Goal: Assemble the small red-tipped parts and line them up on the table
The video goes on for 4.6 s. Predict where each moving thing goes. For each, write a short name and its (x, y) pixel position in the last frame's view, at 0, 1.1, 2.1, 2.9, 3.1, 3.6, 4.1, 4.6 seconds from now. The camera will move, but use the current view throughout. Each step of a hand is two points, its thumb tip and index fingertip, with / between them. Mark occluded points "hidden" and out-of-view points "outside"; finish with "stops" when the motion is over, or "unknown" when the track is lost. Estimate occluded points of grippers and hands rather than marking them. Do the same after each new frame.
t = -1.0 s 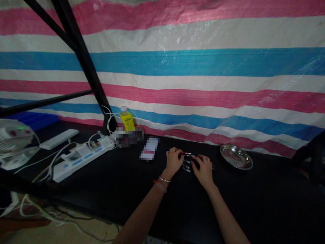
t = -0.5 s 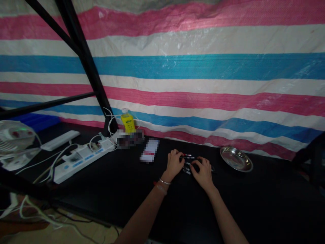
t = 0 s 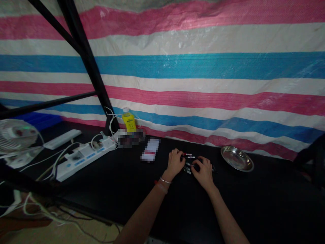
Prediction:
black pen: (187, 163) (189, 159) (190, 156) (191, 157) (188, 154) (187, 158) stops
left hand: (183, 158)/(184, 156) (184, 159)/(187, 157) (185, 156)/(190, 145) (184, 155)/(189, 152) (182, 154)/(186, 152) (181, 157)/(184, 156) (180, 157)/(184, 157) (179, 154)/(181, 154)
right hand: (193, 166)/(193, 165) (195, 164)/(195, 159) (196, 160)/(195, 157) (193, 162)/(192, 158) (194, 162)/(196, 156) (190, 180)/(190, 172) (200, 162)/(200, 156) (193, 158)/(192, 154)

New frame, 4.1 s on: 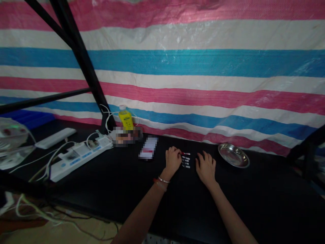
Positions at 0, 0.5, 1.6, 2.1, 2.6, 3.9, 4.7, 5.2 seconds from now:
red pen cap: hidden hidden hidden hidden hidden (191, 153) (192, 153) (204, 153)
left hand: (178, 155)/(182, 155) (177, 152)/(179, 151) (179, 151)/(181, 145) (182, 152)/(185, 147) (181, 152)/(185, 149) (176, 153)/(178, 150) (188, 157)/(192, 155) (198, 168)/(200, 169)
right hand: (197, 159)/(197, 153) (191, 155)/(189, 152) (192, 155)/(191, 152) (192, 155)/(191, 152) (192, 155)/(191, 151) (191, 154)/(189, 152) (192, 155)/(190, 152) (203, 153)/(201, 151)

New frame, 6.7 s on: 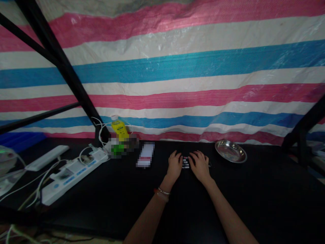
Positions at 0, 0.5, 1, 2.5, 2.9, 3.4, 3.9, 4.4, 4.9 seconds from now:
left hand: (181, 157)/(182, 153) (180, 157)/(183, 154) (182, 157)/(185, 155) (173, 153)/(177, 151) (173, 156)/(177, 150) (171, 154)/(173, 149) unknown
right hand: (190, 158)/(189, 154) (186, 161)/(184, 153) (194, 159)/(190, 154) (177, 170)/(180, 154) (178, 168)/(181, 155) (171, 189)/(166, 171) (167, 181)/(158, 168) (190, 160)/(187, 151) (203, 160)/(200, 160)

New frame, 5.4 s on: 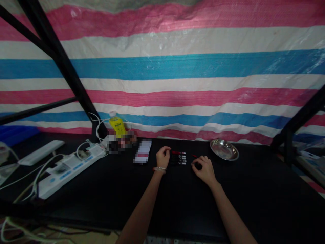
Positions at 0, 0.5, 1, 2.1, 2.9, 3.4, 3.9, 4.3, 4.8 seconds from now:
black pen: (180, 163) (180, 163) hidden hidden (183, 160) (184, 162) (186, 161) stops
left hand: (167, 150)/(171, 150) (173, 152)/(177, 151) (191, 165)/(195, 159) (186, 157)/(186, 156) (186, 158)/(188, 157) (188, 160)/(190, 159) (189, 161)/(190, 160) stops
right hand: (193, 164)/(194, 164) (193, 164)/(193, 165) (195, 161)/(194, 160) (201, 163)/(203, 166) (201, 159)/(202, 163) (201, 159)/(198, 153) (197, 159)/(199, 158) stops

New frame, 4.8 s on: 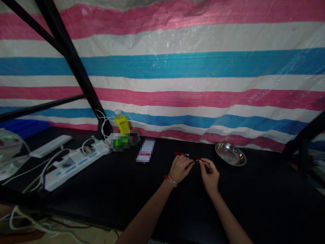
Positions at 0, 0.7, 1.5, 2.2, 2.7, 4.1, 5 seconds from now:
left hand: (193, 164)/(194, 163) (194, 165)/(194, 164) (193, 165)/(194, 164) (193, 171)/(190, 168) (195, 166)/(193, 164) (194, 165)/(193, 160) (189, 165)/(189, 165)

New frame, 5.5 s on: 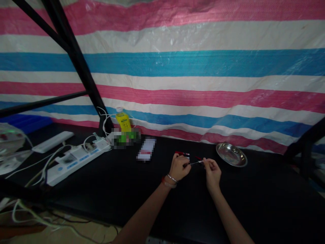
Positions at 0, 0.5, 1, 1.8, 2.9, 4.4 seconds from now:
black pen: (195, 163) (188, 159) (184, 166) (184, 168) hidden hidden
left hand: (188, 165)/(187, 169) (180, 157)/(180, 159) (172, 151)/(174, 149) (176, 153)/(178, 152) (195, 170)/(199, 170) (198, 173)/(198, 167)
right hand: (204, 159)/(205, 161) (196, 162)/(196, 159) (189, 168)/(189, 166) (190, 167)/(189, 166) (208, 166)/(210, 163) unknown

